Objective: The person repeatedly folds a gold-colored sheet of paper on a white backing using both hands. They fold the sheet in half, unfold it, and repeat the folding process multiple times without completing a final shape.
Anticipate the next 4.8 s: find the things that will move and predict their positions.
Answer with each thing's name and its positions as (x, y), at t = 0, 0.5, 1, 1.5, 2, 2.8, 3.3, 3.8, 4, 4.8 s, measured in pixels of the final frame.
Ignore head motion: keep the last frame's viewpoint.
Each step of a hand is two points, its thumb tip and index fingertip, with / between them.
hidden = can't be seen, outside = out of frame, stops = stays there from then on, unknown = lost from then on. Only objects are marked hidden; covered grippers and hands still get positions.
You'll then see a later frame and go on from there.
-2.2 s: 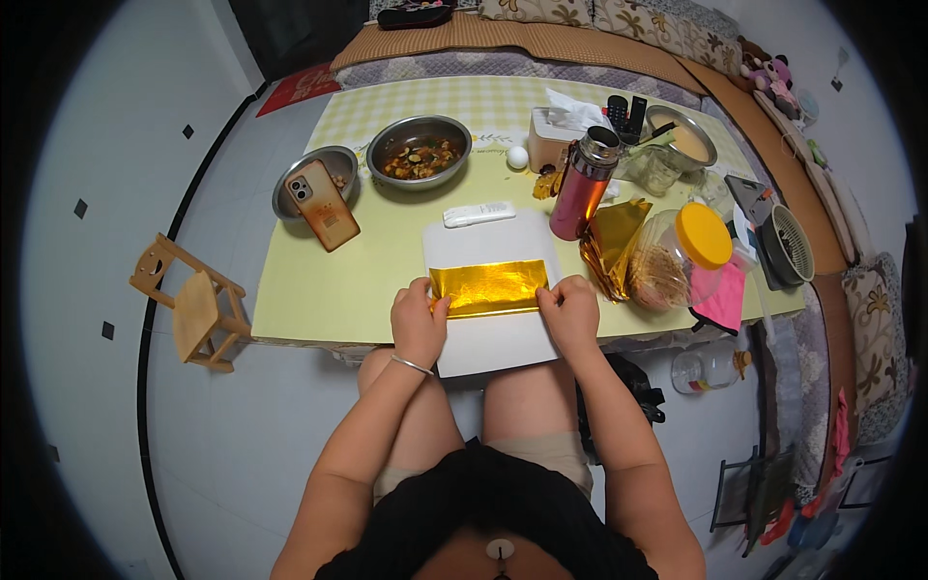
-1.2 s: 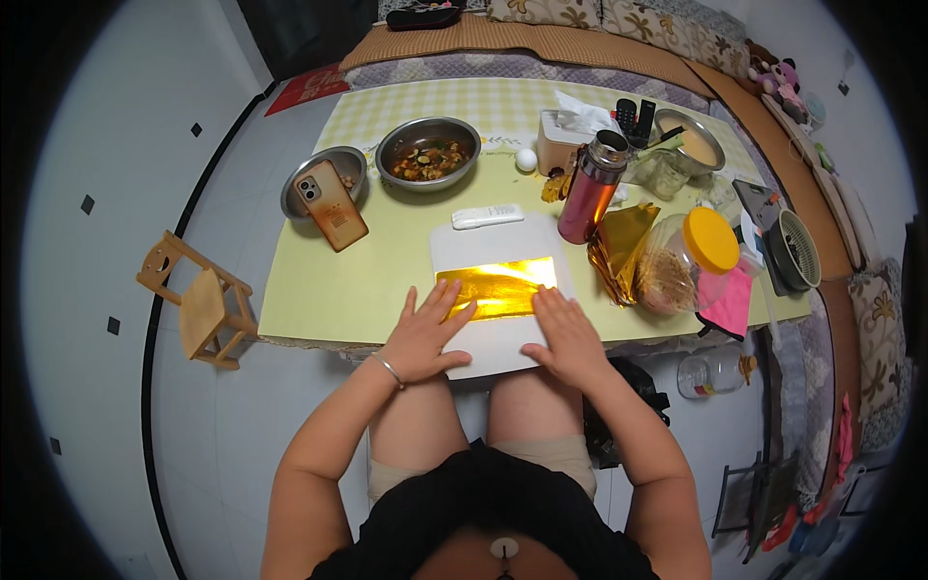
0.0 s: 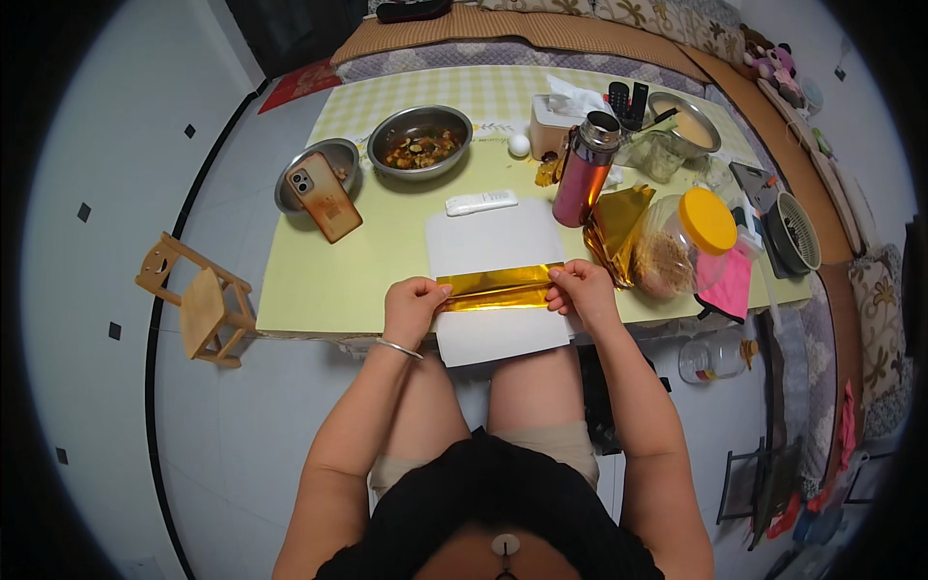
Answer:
gold foil paper sheet with white back: (499, 289) (501, 299) (500, 303) (498, 304) (493, 304) (479, 292) (499, 302) (489, 297) (488, 292) (481, 287)
left hand: (446, 287)/(442, 297) (447, 299)/(434, 304) (451, 303)/(447, 288) (434, 322)/(460, 306) (481, 364)/(454, 299) (453, 303)/(475, 306) (472, 350)/(469, 342) (452, 312)/(444, 309) (455, 304)/(446, 285) (507, 351)/(486, 289)
right hand: (552, 269)/(555, 280) (552, 296)/(561, 307) (551, 303)/(564, 302) (529, 341)/(535, 296) (545, 327)/(539, 295) (560, 342)/(549, 317) (521, 338)/(525, 331) (522, 291)/(531, 289) (513, 278)/(525, 276) (513, 265)/(525, 248)

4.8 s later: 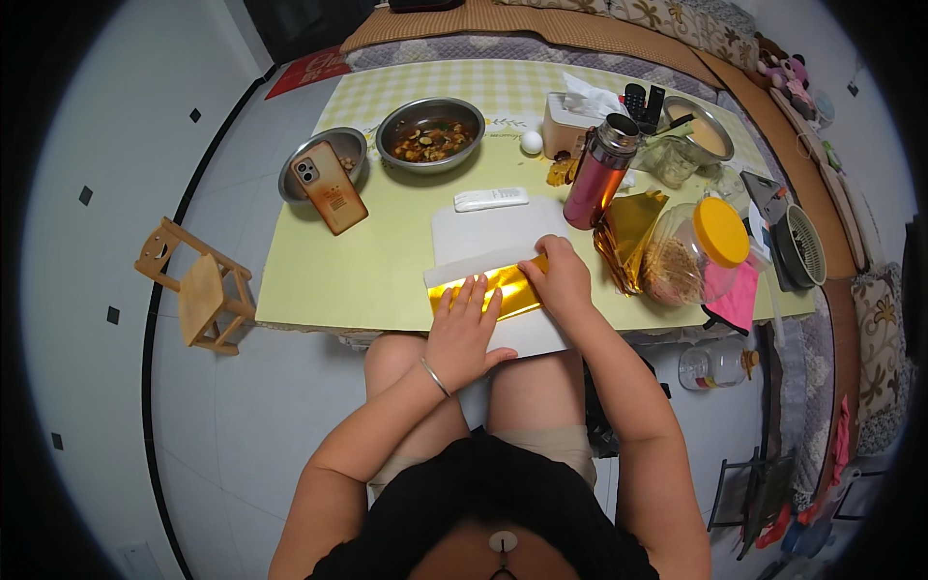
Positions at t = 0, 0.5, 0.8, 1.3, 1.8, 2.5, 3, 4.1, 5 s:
left hand: (512, 353)/(493, 289) (470, 346)/(456, 297) (444, 291)/(450, 262) (483, 322)/(470, 287) (510, 300)/(500, 306) (503, 300)/(490, 305) (448, 322)/(457, 312) (473, 300)/(469, 280) (478, 315)/(473, 298)
right hand: (522, 266)/(535, 249) (525, 331)/(536, 274) (528, 334)/(544, 288) (535, 328)/(542, 296) (536, 290)/(542, 274) (499, 345)/(510, 287) (525, 351)/(508, 320) (497, 311)/(490, 293) (518, 296)/(515, 277)

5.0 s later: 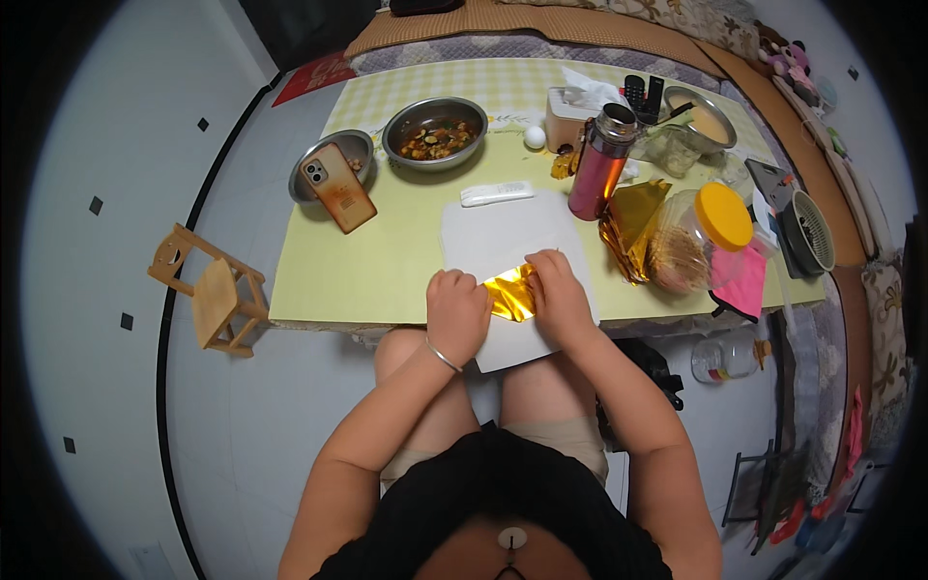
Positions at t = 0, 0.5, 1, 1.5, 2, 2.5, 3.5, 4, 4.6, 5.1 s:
gold foil paper sheet with white back: (509, 290) (513, 296) (515, 293) (515, 293) (515, 296) (510, 305) (505, 290) (514, 290) (528, 297) (623, 223)
left hand: (485, 307)/(480, 291) (490, 292)/(489, 283) (485, 326)/(482, 293) (508, 318)/(486, 291) (502, 331)/(486, 293) (466, 310)/(464, 298) (450, 303)/(450, 290) (452, 302)/(454, 298) (466, 307)/(466, 307) (586, 257)/(583, 262)
right hand: (523, 287)/(520, 269) (524, 283)/(498, 257) (545, 297)/(540, 260) (532, 313)/(541, 263) (539, 321)/(545, 266) (557, 309)/(559, 287) (559, 300)/(556, 288) (572, 294)/(559, 289) (579, 298)/(572, 294) (560, 340)/(558, 327)

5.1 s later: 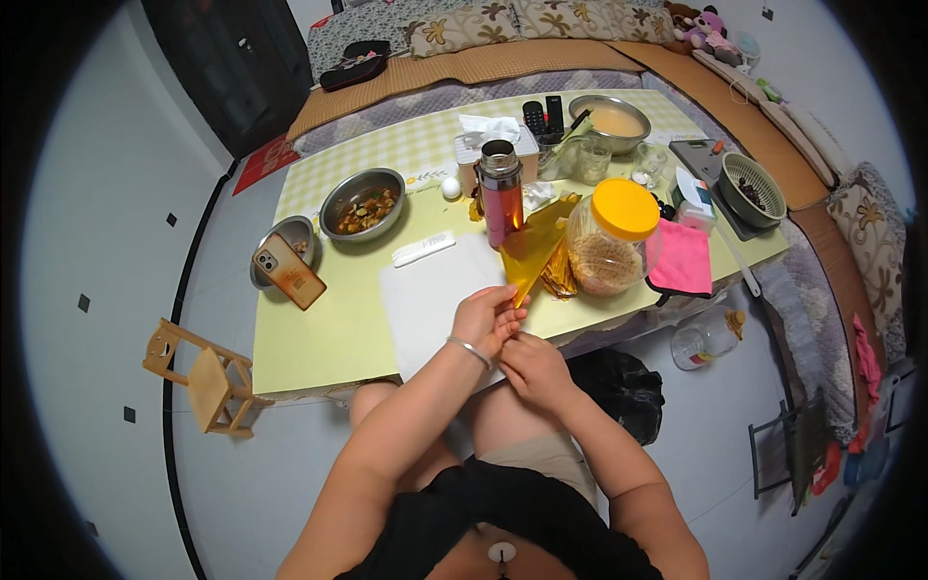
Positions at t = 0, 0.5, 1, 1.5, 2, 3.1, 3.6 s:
gold foil paper sheet with white back: (535, 245) (550, 229) stops
left hand: (511, 286)/(510, 291) (512, 278)/(504, 284) (438, 414)/(424, 359) (412, 336)/(400, 327) (412, 328)/(383, 308) (459, 382)/(437, 322) (409, 325)/(394, 300)
right hand: (505, 366)/(500, 355) (504, 375)/(492, 356) (493, 361)/(494, 351) (495, 311)/(502, 313) (496, 312)/(507, 320) (447, 367)/(447, 314) (485, 311)/(489, 281)

